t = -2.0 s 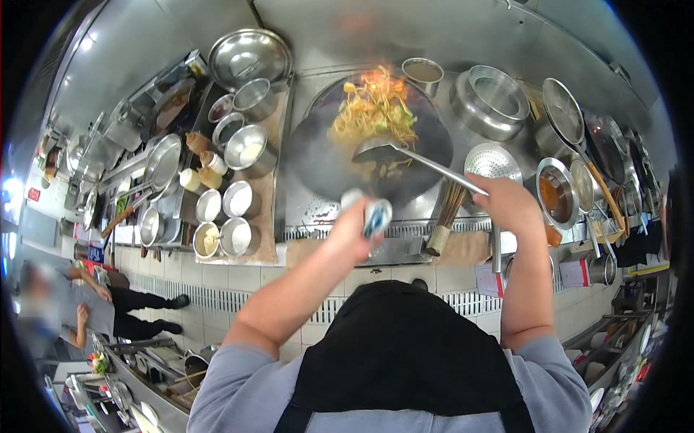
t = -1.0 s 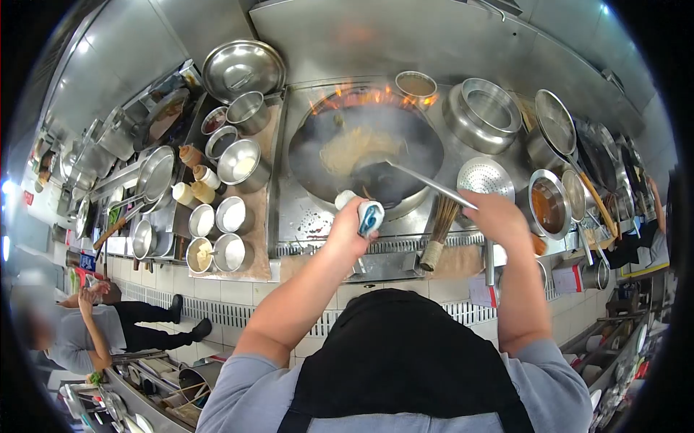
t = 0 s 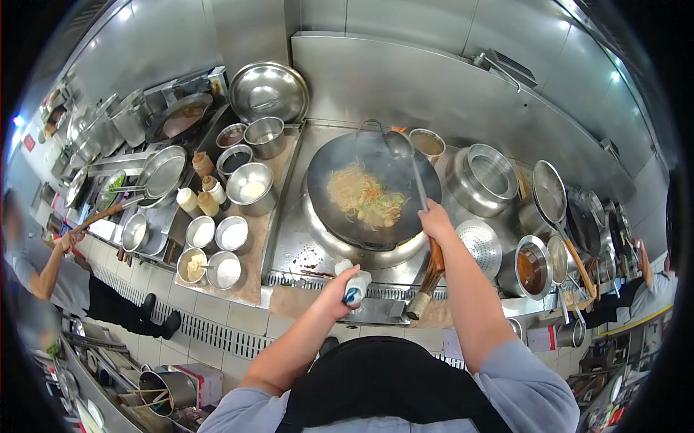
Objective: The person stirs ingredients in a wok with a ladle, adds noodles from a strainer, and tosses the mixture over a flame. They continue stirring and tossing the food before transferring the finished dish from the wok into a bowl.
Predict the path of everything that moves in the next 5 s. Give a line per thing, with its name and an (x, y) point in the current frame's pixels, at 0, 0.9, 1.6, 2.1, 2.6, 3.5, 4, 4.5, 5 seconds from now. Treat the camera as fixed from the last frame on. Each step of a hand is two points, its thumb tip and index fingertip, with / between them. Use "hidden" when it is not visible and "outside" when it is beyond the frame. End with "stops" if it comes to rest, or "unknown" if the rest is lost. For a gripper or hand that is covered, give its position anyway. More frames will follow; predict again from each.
black wok: (373, 191) (373, 196) (383, 212) (382, 213) (381, 206) (378, 191) (390, 192) stops
long steel ladle with wooden grip: (421, 193) (424, 244) (448, 261) (443, 248) (435, 238) (461, 256) (541, 301) (552, 293) (536, 297)
white and blue cloth: (355, 285) (376, 265) (377, 270) (375, 271) (371, 268) (373, 252) (356, 302) stops
stir-fried noodles with vegetables: (367, 196) (373, 202) (380, 209) (375, 199) (376, 201) (373, 198) stops
left hand: (356, 262)/(361, 272) (375, 249)/(379, 249) (379, 253)/(382, 257) (375, 259)/(379, 263) (369, 254)/(373, 258) (370, 236)/(373, 243) (363, 285)/(368, 291) (362, 286)/(365, 286) (359, 287)/(362, 287)
right hand: (418, 212)/(422, 201) (453, 268)/(450, 250) (488, 283)/(482, 264) (465, 268)/(458, 250) (458, 259)/(453, 244) (489, 291)/(490, 271) (533, 312)/(532, 311) (550, 304)/(550, 303) (530, 308)/(530, 309)

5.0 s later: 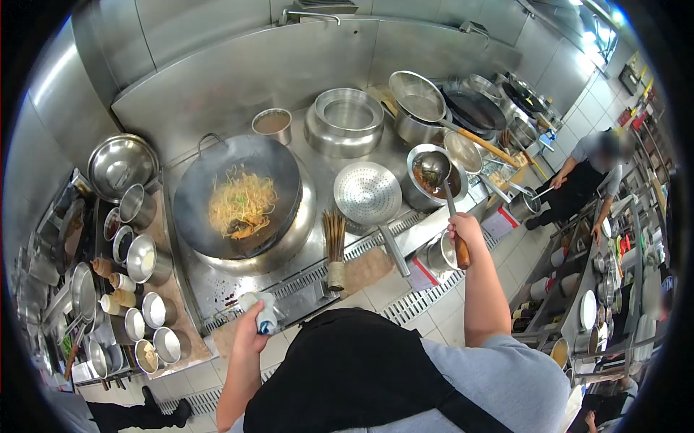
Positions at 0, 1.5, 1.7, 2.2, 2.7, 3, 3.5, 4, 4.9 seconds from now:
black wok: (237, 197) (223, 205) (224, 204) (234, 226) (236, 234) (230, 220) (234, 219) (235, 231) (237, 233)
long steel ladle with wooden grip: (450, 204) (271, 196) (260, 207) (305, 231) (301, 223) (302, 226) (292, 222) (284, 218) (283, 219)
white and blue cloth: (265, 314) (250, 275) (249, 269) (273, 283) (282, 302) (259, 277) (262, 289) (270, 306) (275, 318)
stir-fried noodles with vegetables: (242, 204) (242, 204) (242, 204) (248, 214) (236, 205) (234, 212) (230, 201) (225, 193) (221, 194)
left hand: (260, 298)/(265, 295) (227, 260)/(246, 260) (229, 252)/(244, 255) (260, 264)/(258, 259) (268, 287)/(271, 292) (253, 269)/(256, 270) (255, 281)/(259, 281) (262, 293)/(265, 293) (266, 301)/(271, 298)
right hand: (450, 217)/(450, 218) (267, 202)/(262, 198) (267, 210)/(260, 204) (343, 233)/(324, 214) (348, 236)/(333, 215) (343, 238)/(329, 222) (329, 233)/(316, 216) (335, 226)/(316, 210) (338, 225)/(308, 205)

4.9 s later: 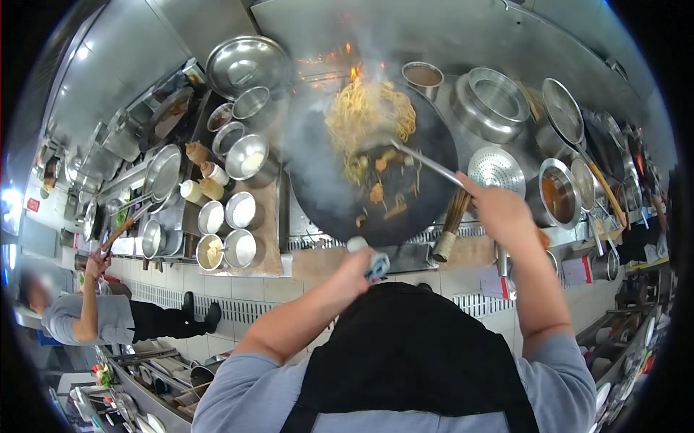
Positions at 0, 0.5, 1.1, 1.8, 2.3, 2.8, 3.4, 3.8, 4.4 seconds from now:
black wok: (372, 166) (373, 158) (370, 132) (370, 132) (370, 132) (370, 132) (370, 127) (376, 140) (363, 152)
long steel ladle with wooden grip: (439, 170) (450, 170) (422, 161) (445, 136) (448, 135) (410, 118) (465, 163) (436, 175) (451, 186)
white and blue cloth: (374, 262) (375, 251) (373, 217) (369, 213) (382, 207) (380, 205) (381, 195) (382, 208) (374, 212)
stir-fried noodles with vegetables: (370, 121) (368, 112) (368, 139) (369, 148) (369, 148) (369, 148) (369, 148) (378, 146) (355, 151)
left hand: (374, 242)/(378, 241) (371, 228)/(376, 229) (366, 189)/(377, 204) (351, 188)/(372, 200) (370, 183)/(385, 193) (368, 183)/(380, 191) (378, 178)/(381, 180) (379, 202)/(382, 202) (369, 197)/(372, 199)
right hand: (488, 199)/(468, 168) (501, 201)/(484, 172) (445, 188)/(443, 165) (477, 160)/(463, 135) (461, 165)/(461, 144) (422, 139)/(421, 124) (499, 206)/(494, 182) (471, 199)/(461, 177) (501, 214)/(488, 190)

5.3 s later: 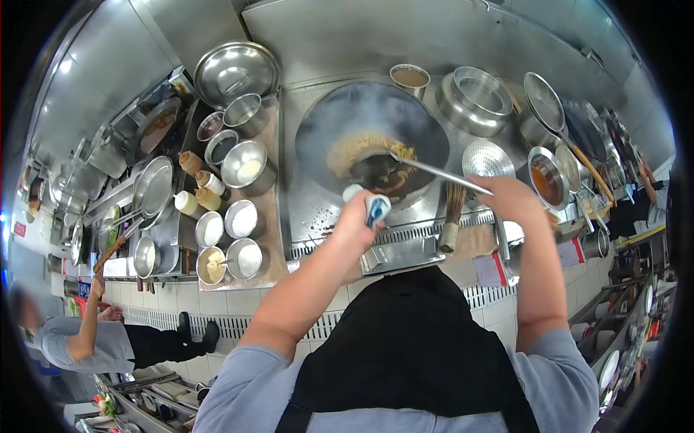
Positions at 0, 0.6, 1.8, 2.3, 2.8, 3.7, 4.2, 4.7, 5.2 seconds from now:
black wok: (372, 143) (373, 142) (372, 145) (367, 159) (356, 166) (574, 263) (625, 322) (641, 330) (643, 333)
long steel ladle with wooden grip: (442, 174) (452, 176) (439, 203) (412, 242) (416, 240) (571, 354) (604, 367) (622, 359) (613, 384)
white and blue cloth: (374, 207) (376, 208) (367, 238) (371, 244) (381, 235) (530, 301) (605, 316) (628, 316) (631, 319)
stir-fried noodles with vegetables: (369, 152) (364, 156) (363, 147) (362, 186) (355, 191) (560, 271) (618, 314) (632, 330) (630, 358)
left hand: (373, 202)/(376, 202) (373, 192)/(377, 196) (371, 228)/(362, 216) (372, 230)/(375, 232) (379, 222)/(382, 222) (538, 296)/(536, 296) (609, 316)/(608, 317) (630, 318)/(630, 317) (633, 322)/(634, 320)
right hand: (482, 199)/(468, 178) (489, 199)/(478, 178) (442, 225)/(443, 223) (430, 257)/(415, 258) (432, 262)/(424, 259) (561, 377)/(559, 373) (595, 380)/(595, 374) (617, 368)/(616, 365) (608, 388)/(605, 389)

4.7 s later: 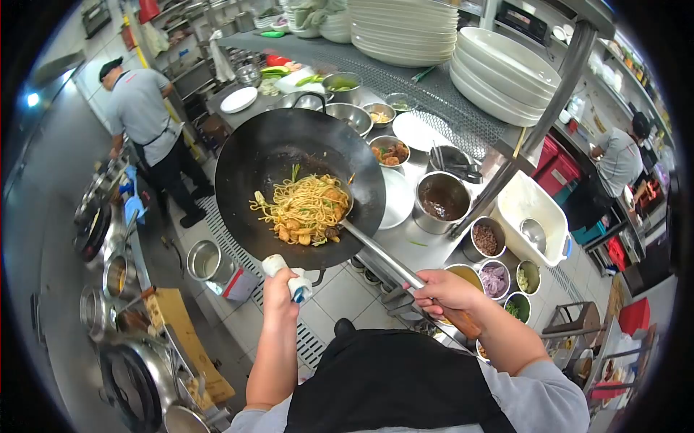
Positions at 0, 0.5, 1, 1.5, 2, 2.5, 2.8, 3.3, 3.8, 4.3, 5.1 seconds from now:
black wok: (300, 188) (299, 156) (311, 153) (311, 154) (310, 152) (310, 152) (312, 147) (305, 156) (307, 155) (296, 149) (292, 150)
long steel ladle with wooden grip: (388, 261) (434, 227) (424, 209) (344, 201) (346, 181) (431, 222) (384, 209) (431, 230) (360, 185) (415, 209) (377, 202)
white and blue cloth: (293, 283) (288, 240) (300, 237) (305, 233) (307, 231) (305, 223) (309, 222) (297, 228) (297, 234) (288, 225) (284, 222)
stir-fried noodles with vegetables: (306, 209) (354, 178) (359, 195) (366, 196) (369, 195) (378, 209) (383, 202) stops
left hand: (293, 269)/(290, 265) (291, 227)/(286, 219) (301, 224)/(293, 213) (306, 222)/(298, 215) (305, 219)/(296, 211) (301, 209)/(292, 200) (306, 208)/(295, 199) (294, 213)/(286, 202) (295, 220)/(287, 207) (285, 210)/(275, 199) (283, 209)/(276, 198)
right hand: (417, 292)/(407, 286) (452, 265)/(451, 264) (448, 252)/(447, 229) (394, 254)/(385, 226) (399, 229)/(381, 197) (467, 262)/(454, 234) (423, 256)/(412, 227) (467, 261)/(450, 235) (400, 227)/(387, 198) (453, 253)/(440, 223) (420, 254)/(408, 223)

